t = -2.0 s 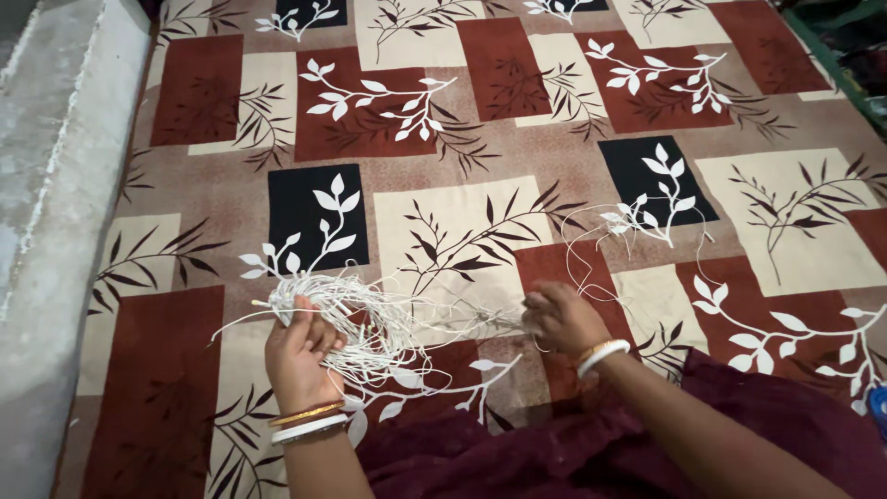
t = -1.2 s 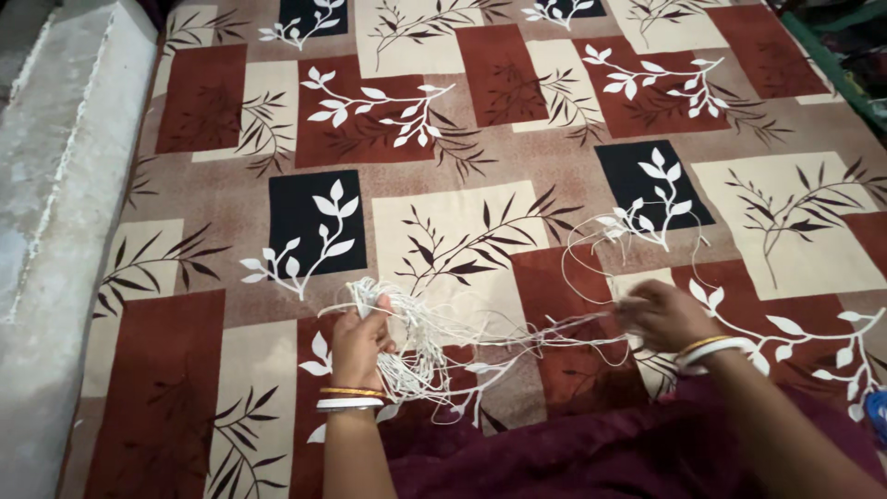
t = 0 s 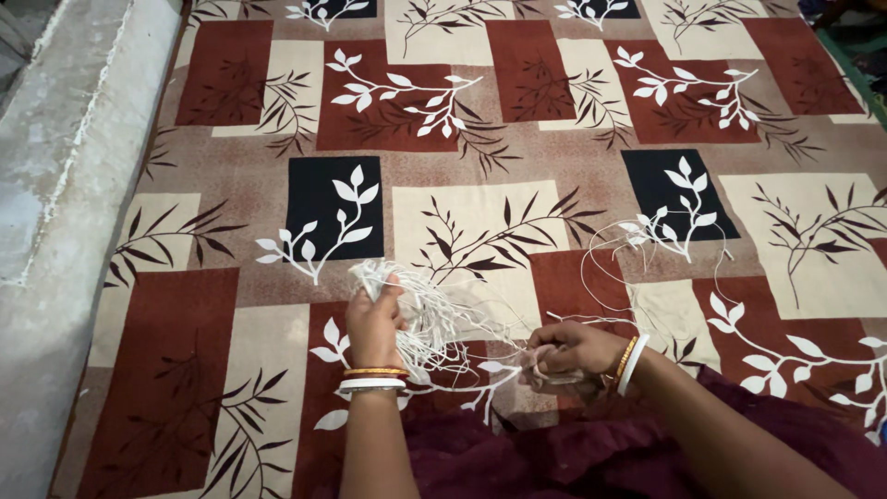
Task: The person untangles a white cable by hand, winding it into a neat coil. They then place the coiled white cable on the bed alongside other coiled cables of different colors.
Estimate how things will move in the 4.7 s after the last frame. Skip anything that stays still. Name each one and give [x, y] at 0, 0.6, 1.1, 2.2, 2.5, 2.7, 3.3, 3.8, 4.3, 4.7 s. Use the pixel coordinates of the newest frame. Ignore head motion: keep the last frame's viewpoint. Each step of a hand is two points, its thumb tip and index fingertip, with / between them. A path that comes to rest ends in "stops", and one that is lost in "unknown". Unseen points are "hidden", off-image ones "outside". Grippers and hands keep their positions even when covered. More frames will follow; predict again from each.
tangled white cable bundle: [420, 316] [404, 311] [393, 311] [392, 314] [389, 308] [382, 311] [437, 298] [439, 316] [434, 320] [375, 308]
small brownish cloth rag: [552, 369] [597, 364] [654, 369] [577, 349] [599, 337] [597, 348] [495, 308] [593, 246] [538, 336] [600, 323]
left hand: [395, 277]/[393, 289] [377, 274]/[377, 283] [350, 275]/[350, 278] [336, 278]/[347, 297] [339, 278]/[351, 293] [377, 278]/[378, 290] [473, 286]/[477, 298] [439, 280]/[438, 307] [426, 292]/[422, 313] [339, 278]/[337, 286]
right hand: [550, 368]/[531, 363] [586, 355]/[575, 344] [649, 359]/[640, 345] [568, 346]/[564, 345] [590, 336]/[591, 323] [588, 355]/[587, 342] [500, 326]/[495, 307] [586, 230]/[581, 222] [525, 302]/[520, 310] [589, 292]/[582, 298]

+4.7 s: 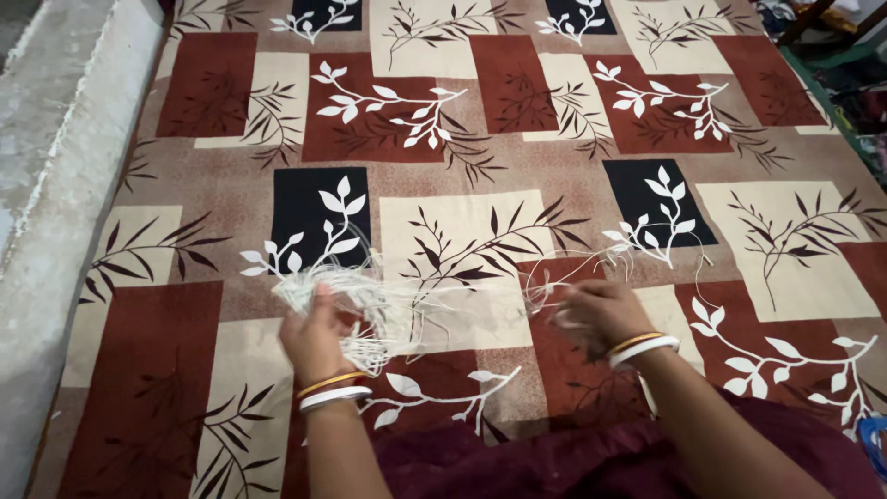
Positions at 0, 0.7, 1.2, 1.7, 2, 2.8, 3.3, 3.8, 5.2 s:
tangled white cable bundle: [358, 313] [319, 331] [335, 329] [313, 333] [323, 332] [326, 345] [345, 344] [351, 337] [411, 347]
small brownish cloth rag: [582, 324] [620, 387] [503, 389] [659, 346] [713, 344] [552, 365] [505, 406] [775, 322] [513, 371]
left hand: [321, 284]/[319, 292] [283, 297]/[287, 308] [300, 296]/[305, 306] [251, 311]/[262, 317] [251, 314]/[265, 323] [280, 311]/[288, 321] [305, 313]/[311, 318] [293, 306]/[302, 318] [428, 320]/[425, 320]
right hand: [570, 294]/[564, 300] [607, 366]/[606, 374] [493, 372]/[496, 359] [666, 315]/[661, 309] [711, 321]/[706, 316] [533, 343]/[532, 345] [496, 379]/[498, 374] [792, 289]/[780, 299] [501, 357]/[493, 351]

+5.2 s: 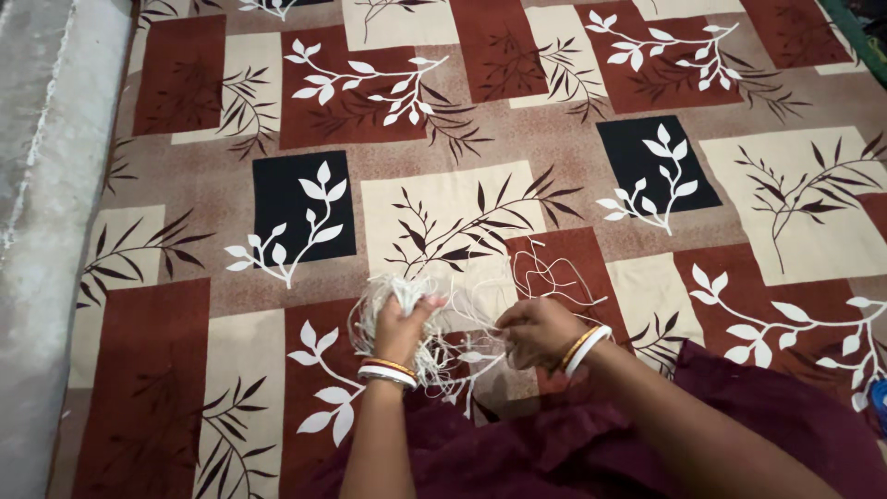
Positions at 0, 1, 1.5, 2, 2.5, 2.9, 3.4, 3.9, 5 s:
tangled white cable bundle: [416, 326] [442, 302] [411, 302] [446, 281] [491, 283] [459, 307] [391, 295] [368, 310] [378, 328]
small brownish cloth rag: [518, 349] [514, 340] [637, 331] [625, 343] [639, 370] outside hidden hidden [573, 304]
left hand: [431, 299]/[429, 299] [474, 303]/[464, 288] [415, 285]/[401, 281] [455, 271]/[432, 263] [511, 276]/[486, 272] [446, 280]/[422, 271] [377, 261]/[353, 252] [339, 258]/[329, 271] [364, 290]/[359, 298]
right hand: [507, 335]/[498, 329] [502, 332]/[504, 317] [642, 279]/[620, 283] [605, 308]/[589, 313] [619, 341]/[598, 339] outside [581, 295]/[554, 287] [569, 288]/[555, 280] [567, 282]/[560, 277]

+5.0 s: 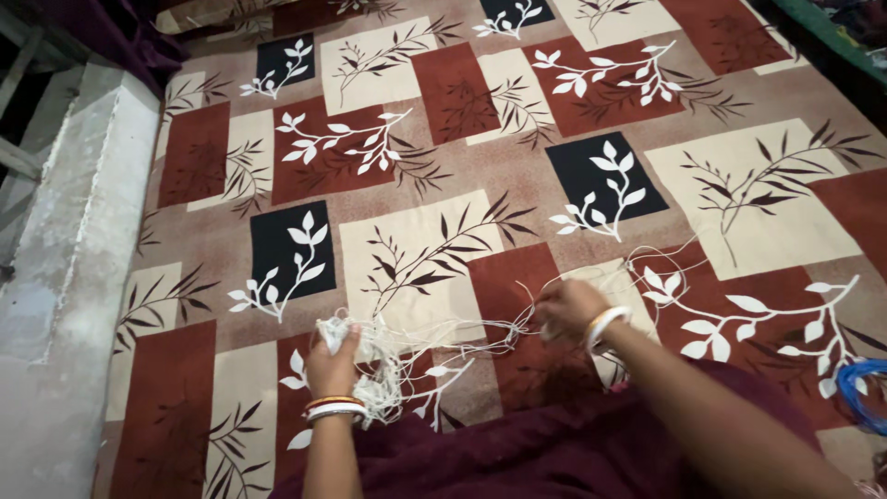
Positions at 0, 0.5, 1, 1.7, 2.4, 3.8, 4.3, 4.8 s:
tangled white cable bundle: [371, 363] [430, 348] [456, 353] [437, 360] [412, 356] [359, 350] [421, 317] [443, 290]
small brownish cloth rag: [554, 326] [542, 361] [542, 373] [631, 360] [544, 344] [654, 309] [472, 336] [506, 323]
left hand: [357, 329]/[355, 337] [477, 334]/[457, 330] [521, 359]/[495, 341] [475, 354]/[469, 344] [457, 345]/[436, 342] [330, 309]/[342, 325] [409, 268]/[406, 283] [433, 244]/[431, 254]
right hand: [546, 305]/[541, 301] [537, 349]/[535, 342] [532, 362]/[538, 357] [616, 343]/[613, 339] [536, 333]/[528, 311] [636, 296]/[643, 274] [461, 329]/[454, 299] [504, 307]/[481, 299]

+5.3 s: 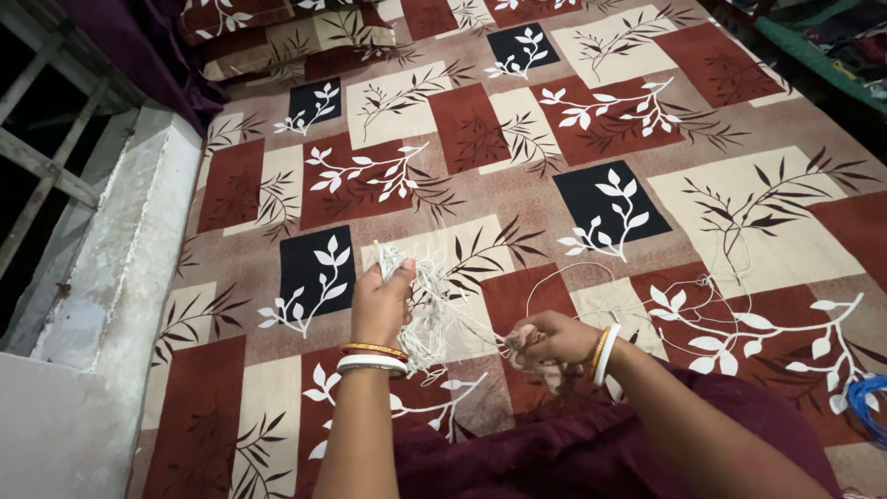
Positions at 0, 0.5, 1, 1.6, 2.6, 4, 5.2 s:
tangled white cable bundle: [423, 308] [371, 316] [366, 303] [413, 314] [438, 312] [350, 310] [457, 274]
small brownish cloth rag: [541, 358] [590, 337] [611, 320] [549, 345] [636, 270] [711, 304] [495, 346]
left hand: [410, 260]/[407, 274] [362, 273]/[363, 301] [290, 269]/[303, 288] [411, 279]/[415, 288] [414, 257]/[418, 287] [277, 265]/[292, 290] [393, 213]/[408, 245]
right hand: [521, 361]/[508, 350] [578, 334]/[565, 330] [604, 322]/[575, 303] [538, 356]/[531, 350] [619, 262]/[616, 251] [711, 293]/[692, 291] [467, 348]/[446, 318]

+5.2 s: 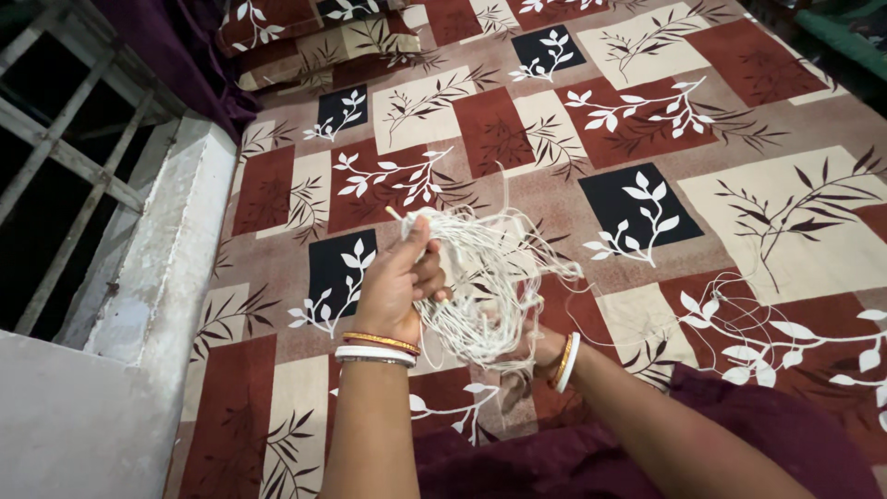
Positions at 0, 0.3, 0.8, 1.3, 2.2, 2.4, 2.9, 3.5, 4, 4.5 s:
tangled white cable bundle: [478, 280] [430, 270] [434, 273] [491, 328] [500, 319] [495, 316] [438, 275] [409, 280] [384, 294] [426, 303]
small brownish cloth rag: [516, 353] [536, 390] [553, 337] [521, 330] [628, 261] [567, 315] [597, 329] [582, 358] [660, 326] [658, 303]
left hand: [416, 220]/[430, 251] [370, 218]/[393, 244] [406, 236]/[423, 259] [495, 290]/[506, 290] [487, 277]/[485, 302] [477, 267]/[479, 295] [396, 216]/[408, 247] [339, 221]/[360, 254] [305, 257]/[327, 280] [388, 252]/[396, 279]
right hand: [488, 354]/[466, 324] [521, 382]/[505, 381] [544, 342]/[537, 333] [523, 342]/[514, 329] [647, 226]/[621, 230] [567, 310]/[547, 292] [592, 313]/[580, 304] [567, 345]/[554, 344] [656, 319]/[650, 316] [656, 290]/[646, 279]

